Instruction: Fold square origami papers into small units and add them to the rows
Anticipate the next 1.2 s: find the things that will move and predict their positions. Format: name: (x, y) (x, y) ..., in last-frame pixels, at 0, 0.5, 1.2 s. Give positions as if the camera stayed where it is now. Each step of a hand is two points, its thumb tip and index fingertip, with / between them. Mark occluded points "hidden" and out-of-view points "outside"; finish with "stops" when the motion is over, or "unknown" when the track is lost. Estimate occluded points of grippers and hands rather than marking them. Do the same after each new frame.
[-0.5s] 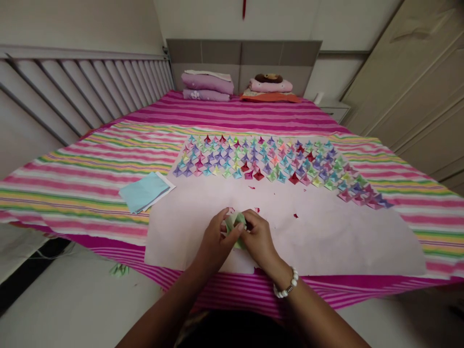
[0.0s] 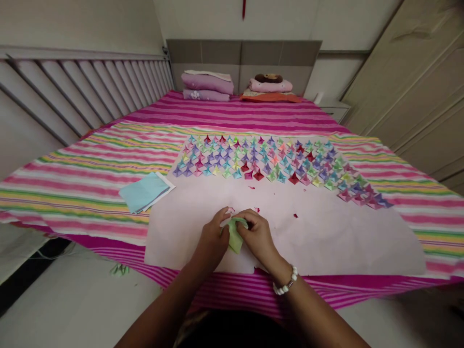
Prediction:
light green origami paper: (236, 233) (231, 219) (233, 217)
left hand: (226, 228)/(228, 208) (227, 212)/(235, 214) (235, 220)/(238, 218)
right hand: (241, 226)/(231, 223) (244, 216)/(237, 217) (235, 222)/(237, 226)

